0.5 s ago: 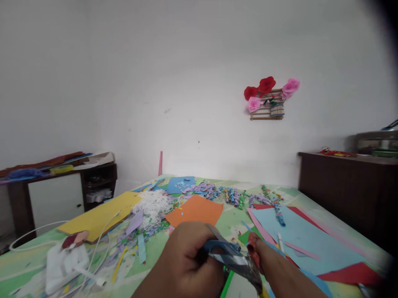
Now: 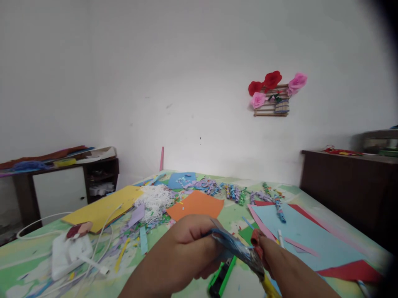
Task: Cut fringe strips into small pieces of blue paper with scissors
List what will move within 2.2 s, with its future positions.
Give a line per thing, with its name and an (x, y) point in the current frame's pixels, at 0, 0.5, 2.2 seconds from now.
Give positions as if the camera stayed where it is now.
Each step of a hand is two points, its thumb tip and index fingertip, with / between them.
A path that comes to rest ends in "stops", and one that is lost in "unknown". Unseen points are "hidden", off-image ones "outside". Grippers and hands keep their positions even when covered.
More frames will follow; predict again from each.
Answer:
small folded piece of blue paper: (223, 240) (226, 236) (231, 243)
left hand: (225, 243)/(223, 260) (230, 232)/(222, 256) (225, 236)/(235, 257)

